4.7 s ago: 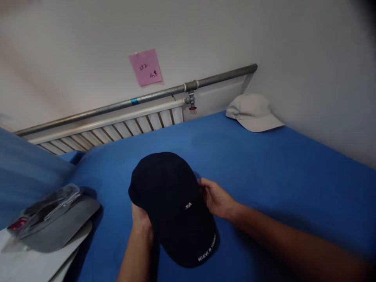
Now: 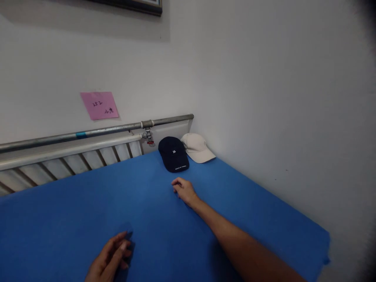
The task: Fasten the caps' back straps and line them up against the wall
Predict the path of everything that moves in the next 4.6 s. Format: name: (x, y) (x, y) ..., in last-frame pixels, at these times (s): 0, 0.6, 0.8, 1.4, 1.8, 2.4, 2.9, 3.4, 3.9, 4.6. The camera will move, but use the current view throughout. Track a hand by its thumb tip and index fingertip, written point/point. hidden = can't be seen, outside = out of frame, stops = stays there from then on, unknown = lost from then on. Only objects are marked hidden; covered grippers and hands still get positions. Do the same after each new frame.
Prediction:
gray "Always" baseball cap: outside outside outside outside (19, 226) (138, 227) (121, 248) (109, 255) (104, 270) outside
left hand: (126, 244)/(126, 235) outside outside outside (33, 269)/(33, 263) (92, 257)/(94, 257) (72, 252)/(65, 232) outside outside outside
right hand: (173, 187)/(170, 186) (165, 200)/(163, 199) (166, 199)/(164, 199) (165, 200)/(163, 201) (165, 201)/(163, 201) (169, 197)/(167, 190) (152, 245)/(142, 251) (147, 245)/(145, 245) (168, 252)/(151, 254) outside

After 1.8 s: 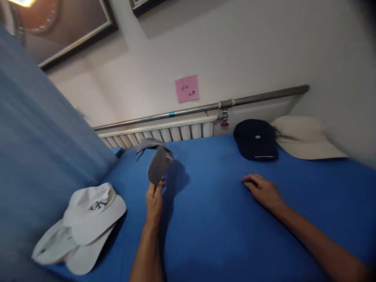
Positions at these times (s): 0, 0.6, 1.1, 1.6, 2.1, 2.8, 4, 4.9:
gray "Always" baseball cap: (156, 158) (218, 189) (209, 194) (206, 192) (205, 197) (207, 207) (204, 206) (206, 209)
left hand: (161, 181)/(160, 178) (184, 192)/(185, 192) (177, 181)/(173, 170) (207, 219)/(213, 219) (187, 207)/(189, 207) (201, 218)/(203, 219) (204, 218)/(204, 213) (210, 222)/(208, 217)
right hand: (244, 181)/(241, 181) (249, 180)/(246, 173) (229, 207)/(221, 207) (229, 203)/(227, 202) (254, 217)/(237, 209) (223, 221)/(225, 228) (217, 215)/(213, 211) (213, 216)/(214, 214)

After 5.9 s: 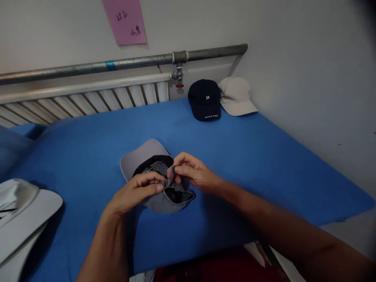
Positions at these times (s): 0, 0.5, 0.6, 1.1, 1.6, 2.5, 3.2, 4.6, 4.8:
left hand: (164, 186)/(167, 182) (166, 184)/(163, 183) (166, 184)/(164, 183) (168, 191)/(169, 190) (168, 188)/(168, 186) (170, 186)/(170, 180) (169, 181)/(172, 176) (171, 182)/(169, 184) (171, 182)/(166, 183)
right hand: (175, 169)/(177, 168) (170, 180)/(173, 177) (170, 180)/(174, 179) (173, 188)/(173, 185) (169, 180)/(173, 177) (174, 181)/(176, 178) (175, 176)/(178, 174) (170, 189)/(168, 179) (171, 190)/(166, 181)

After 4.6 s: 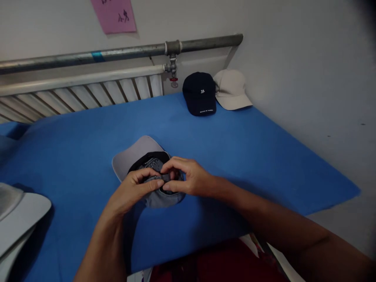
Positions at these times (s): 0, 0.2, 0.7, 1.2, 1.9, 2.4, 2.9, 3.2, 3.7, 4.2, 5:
left hand: (165, 180)/(163, 182) (165, 179)/(160, 181) (161, 174)/(159, 176) (159, 173)/(156, 177) (160, 180)/(159, 185) (154, 185)/(157, 187) (151, 190)/(152, 195) (153, 182)/(155, 187) (159, 182)/(162, 181) (160, 178)/(158, 172) (161, 175)/(160, 173)
right hand: (164, 187)/(162, 177) (165, 188)/(159, 179) (166, 179)/(161, 175) (166, 179)/(160, 174) (172, 171)/(165, 163) (173, 184)/(172, 185) (171, 176)/(178, 178) (170, 170)/(176, 173) (164, 187)/(159, 179) (167, 182)/(161, 176) (169, 178)/(163, 173)

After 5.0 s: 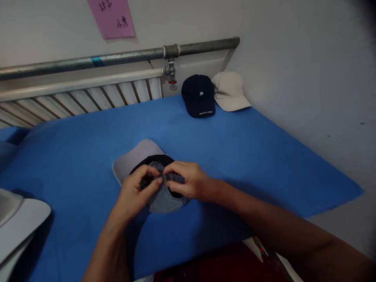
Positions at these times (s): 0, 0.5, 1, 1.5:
left hand: (161, 178)/(160, 176) (161, 180)/(157, 183) (164, 186)/(154, 198) (162, 187)/(146, 199)
right hand: (169, 181)/(163, 177) (167, 183)/(161, 175) (164, 192)/(160, 187) (164, 195)/(161, 188)

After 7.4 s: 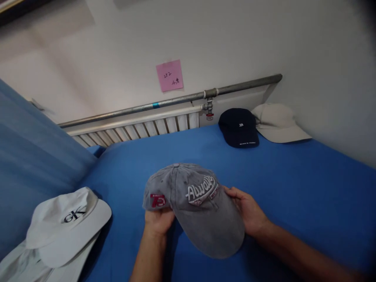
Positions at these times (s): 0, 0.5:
gray "Always" baseball cap: (193, 204) (199, 197)
right hand: (222, 192)/(222, 190) (230, 191)/(223, 184)

